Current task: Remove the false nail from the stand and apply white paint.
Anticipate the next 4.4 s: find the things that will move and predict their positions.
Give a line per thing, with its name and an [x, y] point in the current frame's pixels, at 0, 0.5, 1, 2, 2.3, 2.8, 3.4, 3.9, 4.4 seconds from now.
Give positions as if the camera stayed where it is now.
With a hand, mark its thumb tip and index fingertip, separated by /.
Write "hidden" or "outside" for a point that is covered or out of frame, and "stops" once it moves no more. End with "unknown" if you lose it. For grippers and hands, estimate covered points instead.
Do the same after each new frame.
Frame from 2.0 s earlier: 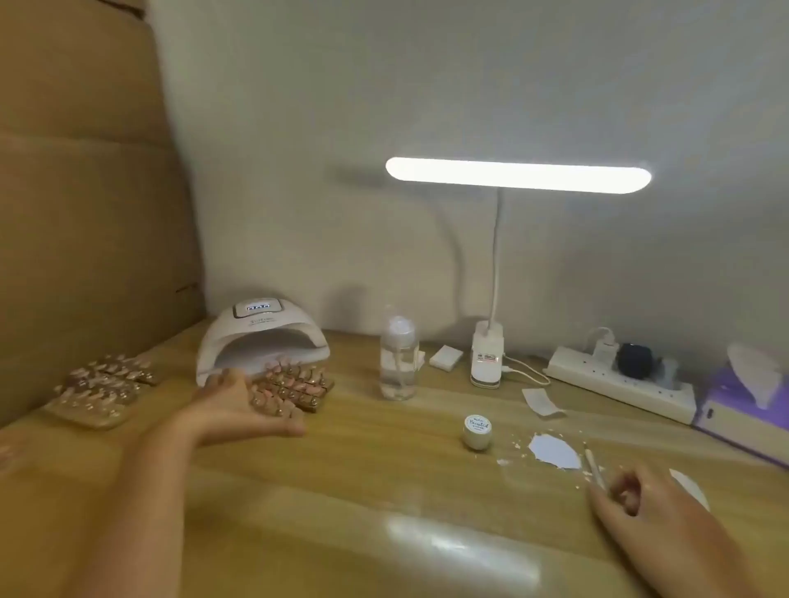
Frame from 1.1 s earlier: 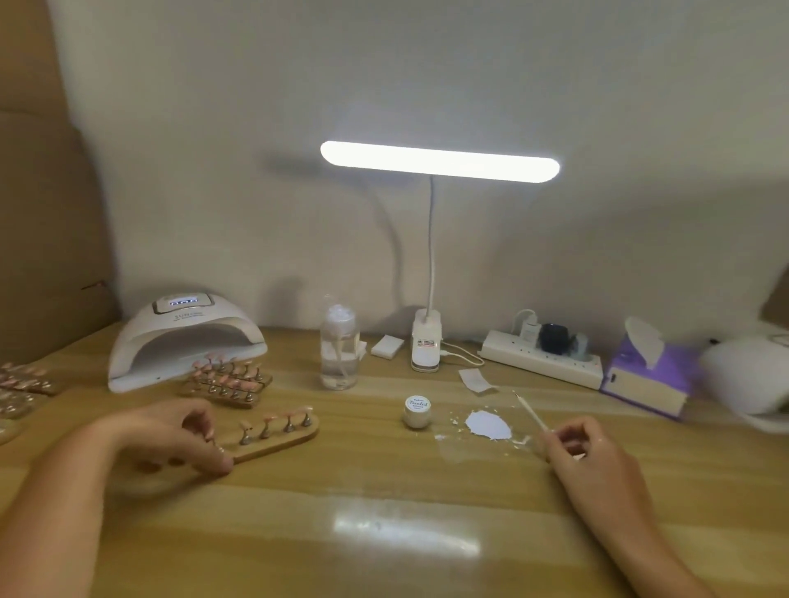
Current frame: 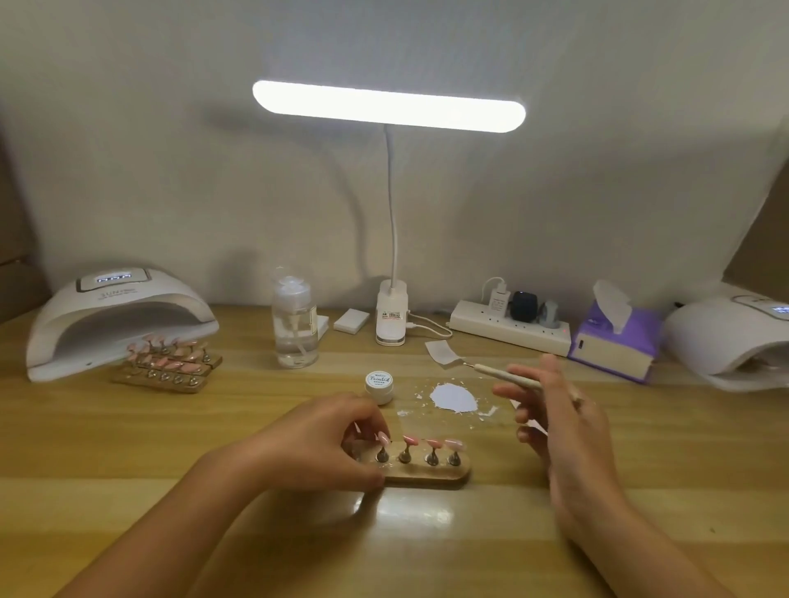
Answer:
wooden nail stand: [409, 467] [404, 458] [406, 460] [415, 472] [420, 478] [425, 484] [411, 476] stops
white dotting tool: [524, 381] [501, 416] [491, 421] [481, 424] [477, 423] [482, 427] stops
left hand: [390, 474]/[395, 436] [386, 473]/[388, 441] [387, 473]/[393, 438] [394, 483]/[406, 441] [422, 458]/[427, 447] [441, 468]/[422, 455] [400, 459]/[399, 453] [401, 459]/[400, 452] [402, 459]/[404, 448]
right hand: [536, 359]/[507, 367] [473, 442]/[477, 416] [455, 453]/[469, 422] [440, 465]/[459, 430] stops

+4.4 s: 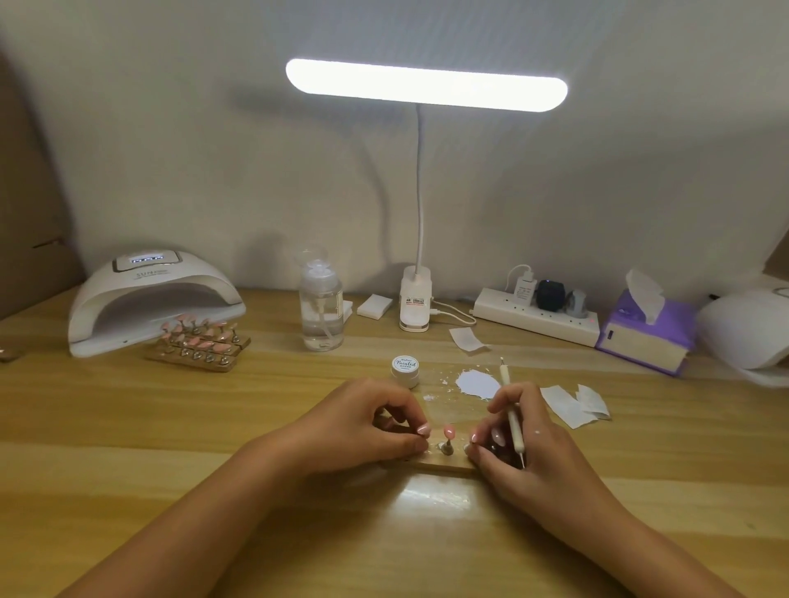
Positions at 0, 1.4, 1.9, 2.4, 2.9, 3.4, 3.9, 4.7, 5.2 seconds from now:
left hand: [432, 442]/[433, 431] [409, 444]/[413, 431] [404, 442]/[411, 431] [410, 443]/[413, 433] [412, 449]/[412, 428] [431, 444]/[427, 434] [407, 444]/[409, 429] [403, 439]/[408, 431] [394, 447]/[406, 427]

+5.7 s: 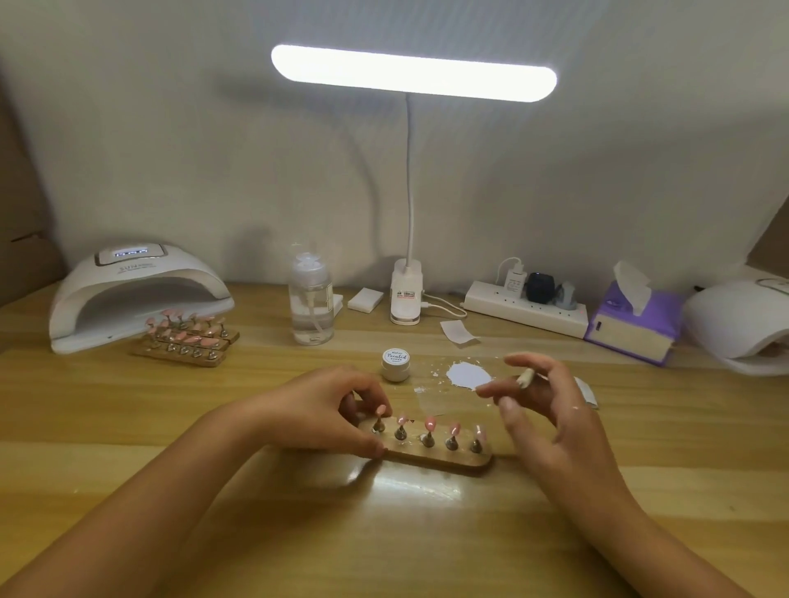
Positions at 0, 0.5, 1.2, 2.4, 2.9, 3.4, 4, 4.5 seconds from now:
wooden nail stand: [427, 449] [386, 428] [359, 415] stops
white dotting tool: [524, 379] [567, 377] [530, 360] [526, 369] [573, 393] [557, 397] stops
pink false nail on metal peg: [477, 438] [430, 415] [442, 421] [474, 413] [478, 411] stops
left hand: [390, 451]/[398, 413] [384, 432]/[382, 380] [447, 421]/[442, 424] [466, 408]/[472, 409] [472, 406]/[480, 410] [476, 407]/[486, 407] stops
right hand: [498, 402]/[501, 363] [536, 366]/[534, 378] [500, 352]/[500, 368] [498, 362]/[498, 365] [510, 354]/[510, 365] [495, 393]/[513, 401] stops

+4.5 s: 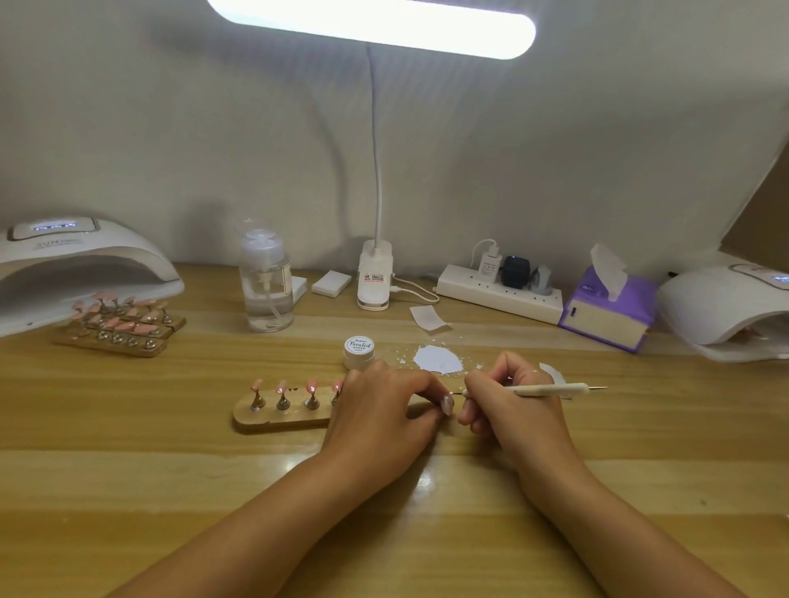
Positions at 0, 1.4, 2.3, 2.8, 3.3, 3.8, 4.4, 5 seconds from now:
white dotting tool: [530, 390] [513, 361] [515, 389] [519, 388] [536, 385] [520, 391] stops
right hand: [464, 385]/[480, 394] [474, 337]/[482, 352] [464, 378]/[482, 390] [467, 377]/[485, 388] [485, 362]/[488, 376] [458, 383]/[477, 395] stops

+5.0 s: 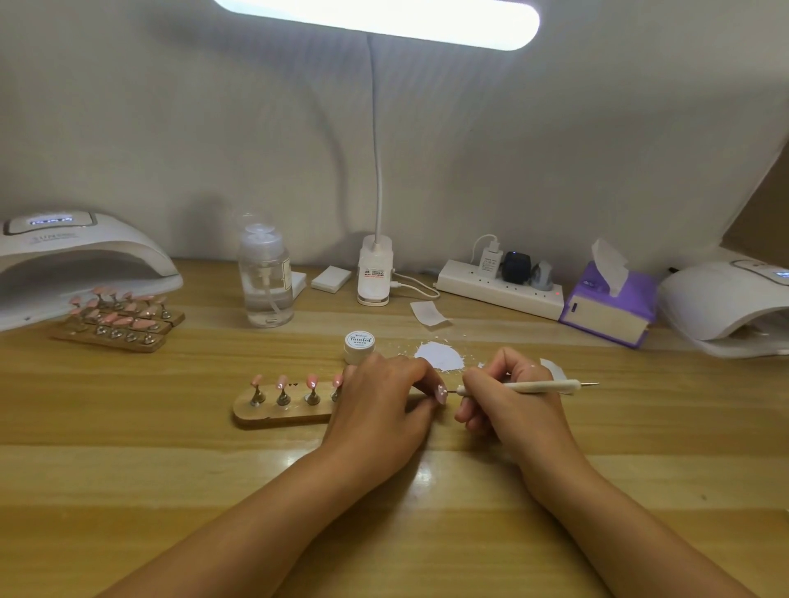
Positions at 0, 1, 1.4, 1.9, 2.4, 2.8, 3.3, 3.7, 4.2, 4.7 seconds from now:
white dotting tool: [521, 387] [498, 373] [518, 364] [519, 384] [512, 386] [512, 387] [524, 385] [523, 385] stops
right hand: [463, 381]/[479, 390] [465, 355]/[480, 372] [487, 336]/[493, 340] [464, 368]/[482, 380] [461, 379]/[479, 387] [460, 379]/[476, 387] [470, 372]/[489, 385] [468, 374]/[493, 397] [461, 379]/[477, 394] [465, 378]/[485, 395]

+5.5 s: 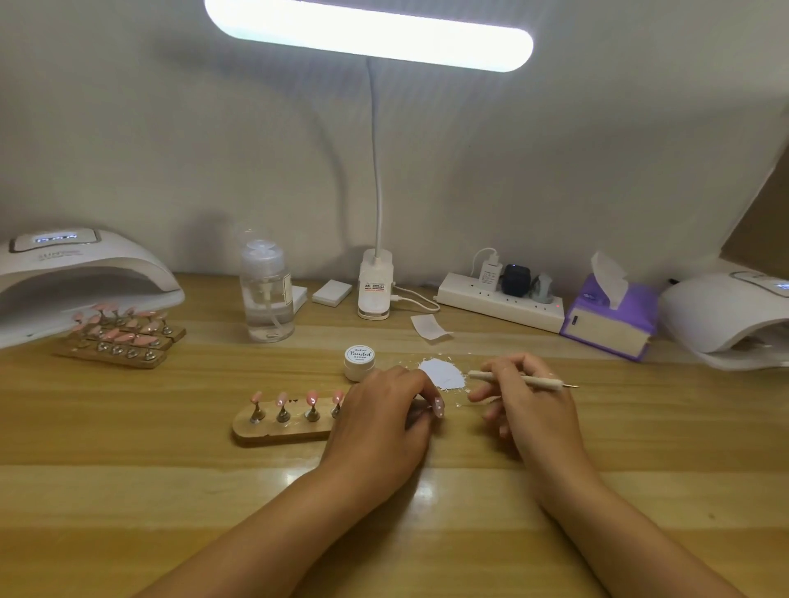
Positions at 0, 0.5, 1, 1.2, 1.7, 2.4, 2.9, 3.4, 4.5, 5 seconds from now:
white dotting tool: [518, 380] [510, 377] [523, 402] [518, 402] [517, 403] [515, 404] [522, 403] [566, 401] [543, 401] [531, 402]
pink false nail on metal peg: [438, 407] [438, 407] [438, 407] [438, 407] [438, 407] [438, 407] [439, 408] [439, 397] [359, 405] [360, 405]
left hand: [428, 407]/[441, 410] [430, 404]/[442, 405] [431, 404]/[441, 405] [431, 406]/[442, 406] [431, 404]/[441, 406] [427, 406]/[441, 407] [430, 405]/[441, 407] [435, 399]/[445, 404] [363, 418]/[359, 395] [347, 410]/[343, 398]
right hand: [490, 356]/[484, 368] [485, 355]/[489, 370] [465, 394]/[485, 412] [462, 396]/[479, 411] [461, 397]/[475, 413] [461, 399]/[481, 411] [466, 393]/[486, 407] [509, 371]/[515, 386] [483, 363]/[494, 392] [474, 354]/[483, 388]

